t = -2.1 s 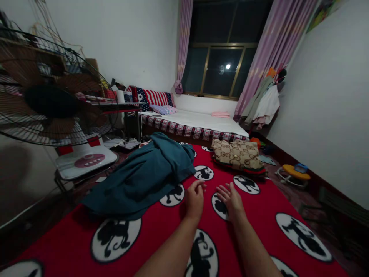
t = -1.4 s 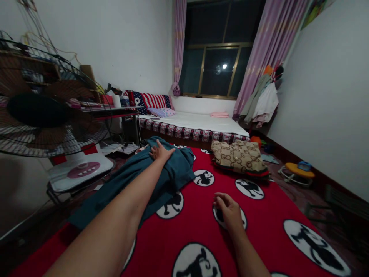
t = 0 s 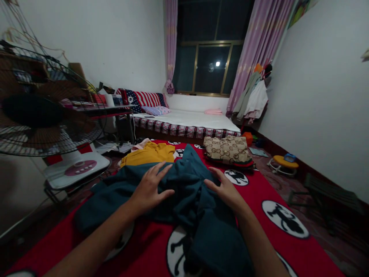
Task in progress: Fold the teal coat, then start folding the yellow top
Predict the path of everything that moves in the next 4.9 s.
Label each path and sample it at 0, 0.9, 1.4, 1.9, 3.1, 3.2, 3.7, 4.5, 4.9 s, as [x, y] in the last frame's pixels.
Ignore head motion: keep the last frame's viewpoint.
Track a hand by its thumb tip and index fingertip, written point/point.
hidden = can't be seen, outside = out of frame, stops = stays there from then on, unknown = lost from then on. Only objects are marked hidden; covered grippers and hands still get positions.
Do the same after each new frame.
teal coat: [176, 196] [179, 205] [260, 217] [191, 226] [197, 227] [197, 227] [192, 227] [198, 232] [194, 224]
left hand: [173, 190]/[172, 166] [194, 243]/[191, 241] outside/[216, 256] [154, 178]/[151, 169] [159, 176]/[157, 167] [161, 177]/[159, 168] [172, 191]/[170, 179] [160, 181]/[165, 177] [145, 181]/[155, 165]
right hand: [205, 180]/[208, 169] [222, 192]/[219, 177] unknown

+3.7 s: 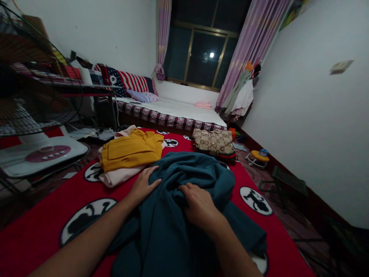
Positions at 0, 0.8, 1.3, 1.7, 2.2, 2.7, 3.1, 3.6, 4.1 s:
teal coat: [179, 212] [185, 215] [181, 209] [181, 209] [180, 206] [180, 210] [193, 217] [196, 220] [190, 198]
yellow top: [133, 150] [133, 150] [133, 150] [135, 146] [134, 146] [121, 155] stops
pale pink garment: [118, 176] [118, 176] [118, 176] [104, 153] [103, 167] [104, 171] stops
left hand: [160, 179]/[158, 167] [148, 169]/[153, 165] [132, 169]/[142, 153] [128, 163]/[136, 165] [142, 169]/[146, 169] [170, 164]/[172, 174] [168, 200]/[175, 200] [157, 226]/[174, 221] [164, 130]/[162, 128]
right hand: [189, 205]/[178, 193] [236, 239]/[226, 223] [215, 204]/[213, 204] [218, 205]/[214, 206] [226, 190]/[226, 186] [207, 181]/[215, 172] [220, 189]/[220, 190] [215, 193]/[216, 183] [231, 149]/[232, 148]

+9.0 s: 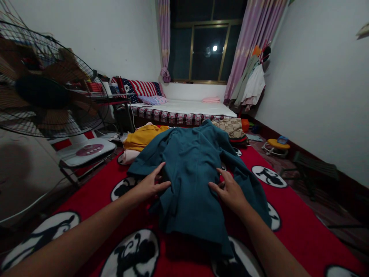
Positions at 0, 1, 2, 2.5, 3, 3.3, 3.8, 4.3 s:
teal coat: [193, 177] [185, 177] [180, 176] [180, 176] [188, 174] [187, 180] [185, 180] [186, 183]
left hand: [171, 180]/[165, 163] [182, 211]/[188, 188] unknown
right hand: [210, 182]/[214, 169] [213, 182]/[214, 166] [218, 173]/[217, 172] [195, 170]/[195, 167] [242, 155]/[240, 157] [249, 176]/[245, 170] [229, 176]/[227, 163] [260, 183]/[251, 173]

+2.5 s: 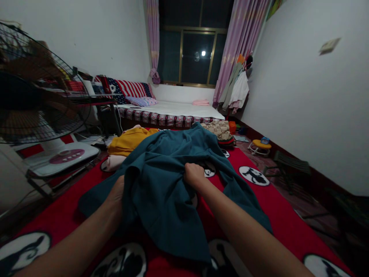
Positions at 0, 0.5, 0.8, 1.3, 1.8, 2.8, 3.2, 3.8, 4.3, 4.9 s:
teal coat: [170, 181] [178, 179] [177, 184] [175, 185] [175, 189] [186, 185] [183, 183] [182, 182] [185, 180] [188, 186]
right hand: [186, 174]/[186, 170] [230, 157]/[228, 159] [236, 177]/[232, 171] [218, 178]/[216, 165] [246, 184]/[238, 174] [230, 148]/[231, 147] [202, 151]/[204, 142] [198, 156]/[198, 154] [205, 148]/[205, 144] [200, 156]/[202, 149]

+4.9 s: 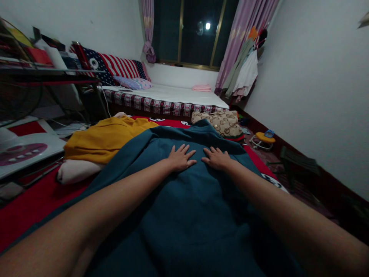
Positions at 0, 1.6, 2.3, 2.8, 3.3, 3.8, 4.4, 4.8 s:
teal coat: [184, 196] [185, 229] [172, 237] [176, 234] [218, 205] [206, 199] [202, 186] [205, 183]
left hand: [197, 162]/[195, 151] [177, 17]/[178, 43] [68, 260]/[91, 217] unknown
right hand: [201, 158]/[204, 147] [195, 197]/[188, 188] [192, 195]/[186, 192] [219, 166]/[221, 159] [267, 123]/[266, 128] [198, 143]/[199, 139] [194, 133]/[195, 136] [197, 132]/[196, 125]

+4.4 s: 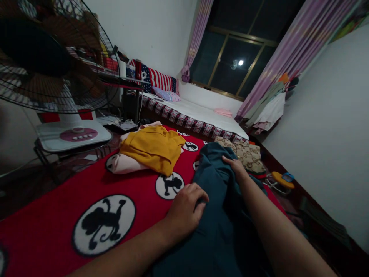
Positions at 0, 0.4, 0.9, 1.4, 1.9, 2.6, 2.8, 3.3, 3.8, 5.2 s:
teal coat: [222, 215] [225, 213] [225, 206] [221, 246] outside [243, 263] [238, 241] [224, 235] [237, 242] [234, 233]
left hand: [203, 207]/[208, 201] [210, 229]/[210, 204] [208, 224]/[209, 205] [204, 218]/[206, 202] [196, 221]/[200, 208] [210, 260]/[202, 266] [214, 183]/[219, 176] [207, 184]/[209, 173] [210, 178]/[209, 181] [206, 192]/[202, 180]
right hand: [220, 159]/[219, 162] [223, 159]/[223, 152] [208, 154]/[207, 148] [221, 201]/[211, 192] [217, 220]/[204, 208] [227, 235]/[210, 230] [229, 238]/[210, 228] [297, 252]/[272, 221] unknown

